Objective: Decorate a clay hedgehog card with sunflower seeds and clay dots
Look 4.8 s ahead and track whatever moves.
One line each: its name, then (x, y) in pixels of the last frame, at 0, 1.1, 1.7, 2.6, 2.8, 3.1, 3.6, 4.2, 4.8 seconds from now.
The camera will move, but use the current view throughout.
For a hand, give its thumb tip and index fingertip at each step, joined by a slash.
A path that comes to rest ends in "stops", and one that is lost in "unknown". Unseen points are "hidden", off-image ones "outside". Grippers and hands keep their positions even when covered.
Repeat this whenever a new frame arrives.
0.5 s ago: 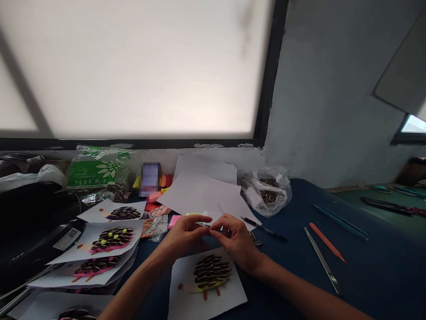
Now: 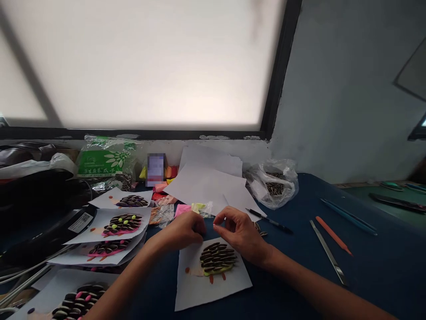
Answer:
pink clay in a clear plastic bag: (183, 210) (183, 210) (188, 210) (214, 218) (217, 220) (217, 219) (219, 219) (216, 224) (206, 215)
left hand: (199, 239)/(205, 236) (201, 242)/(205, 245) (183, 212)/(194, 202) (220, 221)/(221, 206) (222, 223)/(224, 207) (226, 215)/(227, 208) (226, 211)/(224, 204) (229, 218)/(224, 207) (213, 208)/(213, 205)
right hand: (214, 226)/(214, 228) (218, 235)/(217, 243) (221, 219)/(222, 226) (228, 213)/(223, 215) (227, 216)/(223, 219) (225, 218)/(223, 220) (225, 218)/(219, 220) (224, 221)/(224, 227) (228, 214)/(225, 217)

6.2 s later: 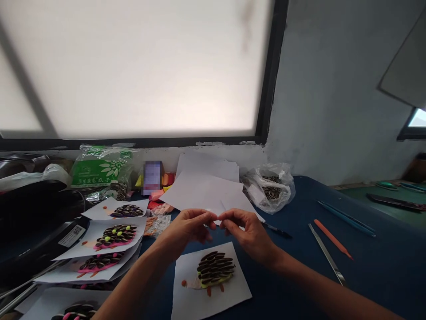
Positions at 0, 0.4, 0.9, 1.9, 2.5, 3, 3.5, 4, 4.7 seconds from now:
left hand: (216, 212)/(218, 219) (217, 208)/(208, 228) (218, 210)/(218, 227) (215, 202)/(235, 226) (219, 215)/(215, 224) (219, 218)/(217, 214) (225, 221)/(223, 219) (223, 223)/(219, 235) (225, 226)/(218, 234)
right hand: (223, 219)/(217, 223) (229, 215)/(236, 233) (225, 216)/(223, 222) (219, 228)/(217, 208) (226, 210)/(227, 226) (222, 218)/(223, 235) (217, 227)/(217, 230) (217, 225)/(216, 229) (223, 228)/(220, 233)

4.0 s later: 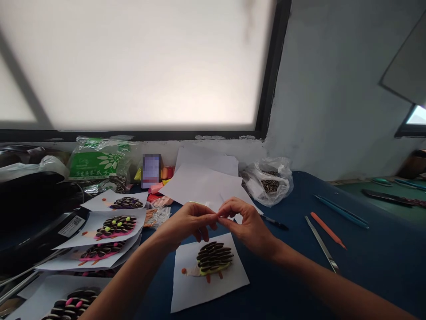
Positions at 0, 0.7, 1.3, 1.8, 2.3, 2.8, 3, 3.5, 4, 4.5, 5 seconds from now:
left hand: (223, 215)/(219, 226) (225, 218)/(217, 225) (219, 208)/(216, 216) (225, 211)/(225, 222) (216, 206)/(207, 212) (213, 205)/(212, 211) (213, 199)/(204, 219) (216, 210)/(216, 209) (218, 216)/(213, 215) (215, 206)/(211, 209) (212, 213)/(208, 215)
right hand: (217, 217)/(216, 221) (222, 220)/(220, 224) (226, 210)/(221, 215) (220, 210)/(221, 215) (221, 208)/(223, 215) (217, 215)/(218, 220) (219, 210)/(224, 226) (219, 211)/(220, 221) (219, 214)/(216, 218) (222, 213)/(229, 226) (222, 221)/(214, 222)

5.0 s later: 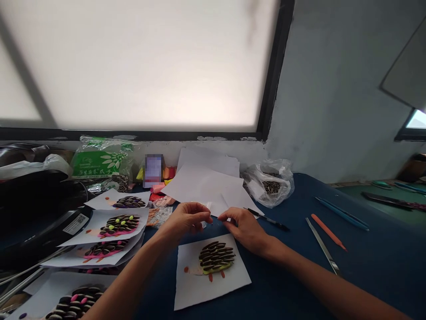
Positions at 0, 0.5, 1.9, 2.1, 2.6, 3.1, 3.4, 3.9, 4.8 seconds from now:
small pink clay dot: (218, 218) (217, 218) (214, 241) (213, 240) (213, 241) (212, 242) stops
left hand: (214, 213)/(210, 215) (223, 213)/(214, 225) (206, 231)/(205, 233) (206, 240)/(204, 240) (207, 244)/(203, 244) (207, 245)/(205, 246) (206, 246)/(204, 246) stops
right hand: (224, 221)/(216, 222) (216, 224)/(220, 222) (217, 241)/(213, 245) (215, 241)/(211, 245) (216, 241)/(212, 246) (214, 241)/(209, 246) (212, 244)/(207, 246) (214, 241)/(209, 245) (213, 245)/(206, 246)

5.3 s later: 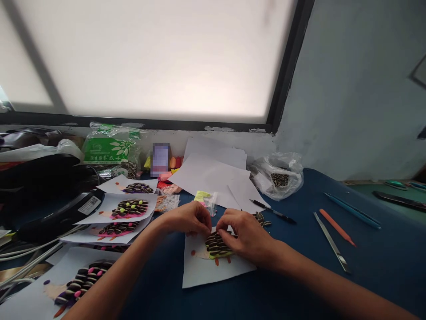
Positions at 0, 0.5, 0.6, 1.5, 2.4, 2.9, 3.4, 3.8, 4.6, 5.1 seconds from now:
small pink clay dot: hidden hidden hidden (218, 229) (219, 240) stops
left hand: (210, 235)/(210, 235) (209, 234)/(210, 233) (209, 233)/(210, 232) (215, 234)/(216, 234) (201, 205)/(199, 190) (202, 203)/(200, 192) (213, 198)/(210, 197) (217, 201)/(213, 199) (223, 203)/(218, 203) (220, 202)/(218, 201)
right hand: (221, 230)/(215, 234) (221, 230)/(217, 234) (221, 231)/(217, 234) (220, 229)/(218, 232) (228, 213)/(228, 221) (218, 217)/(214, 219) (220, 203)/(216, 205) (221, 204)/(217, 206) (216, 207)/(218, 210) (218, 203)/(220, 208)

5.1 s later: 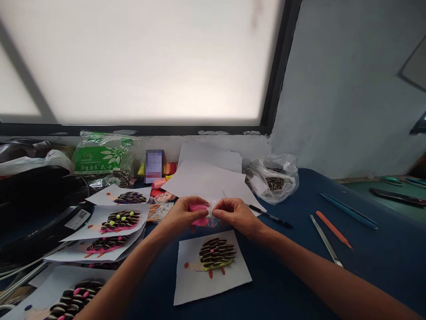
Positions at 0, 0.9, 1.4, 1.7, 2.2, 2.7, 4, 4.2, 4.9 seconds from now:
left hand: (213, 210)/(211, 208) (215, 211)/(210, 210) (215, 206)/(214, 212) (215, 210)/(213, 209) (213, 200)/(210, 213) (208, 200)/(205, 207) (214, 203)/(211, 212) (215, 203)/(213, 212) (216, 209)/(214, 207)
right hand: (210, 211)/(214, 216) (207, 218)/(216, 221) (209, 215)/(214, 221) (214, 212)/(217, 218) (209, 217)/(216, 216) (215, 205)/(214, 206) (214, 214)/(208, 214) (215, 213)/(211, 217) (215, 213)/(212, 215)

